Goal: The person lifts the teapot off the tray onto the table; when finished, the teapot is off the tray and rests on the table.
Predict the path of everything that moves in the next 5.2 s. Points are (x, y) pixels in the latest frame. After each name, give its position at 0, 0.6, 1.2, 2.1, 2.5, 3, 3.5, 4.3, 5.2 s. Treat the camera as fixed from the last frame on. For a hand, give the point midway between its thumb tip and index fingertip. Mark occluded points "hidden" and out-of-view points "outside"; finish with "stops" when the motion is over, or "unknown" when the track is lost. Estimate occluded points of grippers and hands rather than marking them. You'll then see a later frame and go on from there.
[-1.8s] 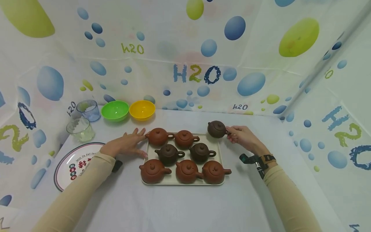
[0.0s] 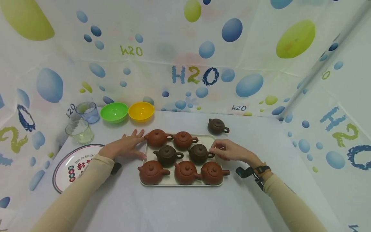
dark brown clay teapot: (198, 153) (203, 149) (225, 140) stops
red-brown clay teapot: (212, 173) (212, 173) (212, 173) (212, 173) (212, 173) (211, 172) (216, 166) (230, 157) (229, 157)
right hand: (207, 152) (210, 151) (231, 145) (231, 142) (224, 162) (221, 175) (225, 171) (237, 163) (216, 163)

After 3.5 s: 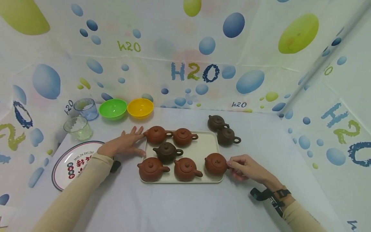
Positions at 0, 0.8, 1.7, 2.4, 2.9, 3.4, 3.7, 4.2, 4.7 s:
red-brown clay teapot: (216, 164) (230, 155) stops
red-brown clay teapot: (185, 169) (185, 169) (185, 169) (186, 169) (190, 169) (225, 131) (238, 120) (236, 122) (234, 122)
right hand: (225, 168) (237, 160) (216, 160) (192, 176) (198, 175) (231, 140) (241, 129) (236, 128) (239, 126)

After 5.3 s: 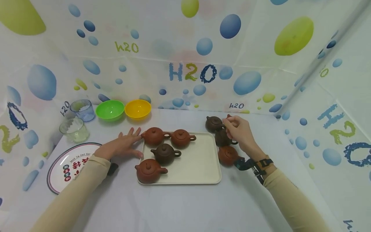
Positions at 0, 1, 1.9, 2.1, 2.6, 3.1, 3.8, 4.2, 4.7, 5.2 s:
red-brown clay teapot: (180, 138) (181, 139) (238, 126) (248, 133) (245, 141) stops
right hand: (218, 122) (184, 144) (241, 134) (250, 140) (248, 147) (249, 144) (247, 133) (205, 139) (171, 154) (175, 157)

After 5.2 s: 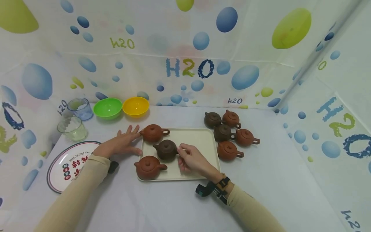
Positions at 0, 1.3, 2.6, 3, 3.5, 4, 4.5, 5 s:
dark brown clay teapot: (167, 150) (263, 161) (253, 153) stops
large red-brown clay teapot: (148, 168) (148, 168) (148, 168) (148, 168) (148, 168) (149, 167) (172, 162) (217, 172)
right hand: (174, 154) (273, 171) (259, 151) (219, 156) (166, 166) (156, 171) (181, 165) (227, 177)

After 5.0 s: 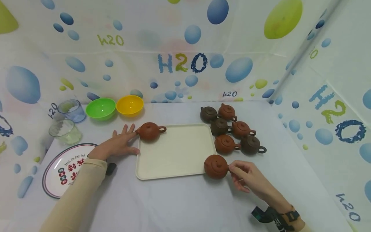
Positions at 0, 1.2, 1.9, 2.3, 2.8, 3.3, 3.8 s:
large red-brown clay teapot: (216, 166) (231, 167) (229, 169) stops
red-brown clay teapot: (150, 131) (150, 131) (150, 131) (150, 131) (148, 132) (159, 134) (195, 141)
right hand: (225, 171) (239, 167) (203, 145) (173, 131) (155, 134) (168, 136) (207, 144)

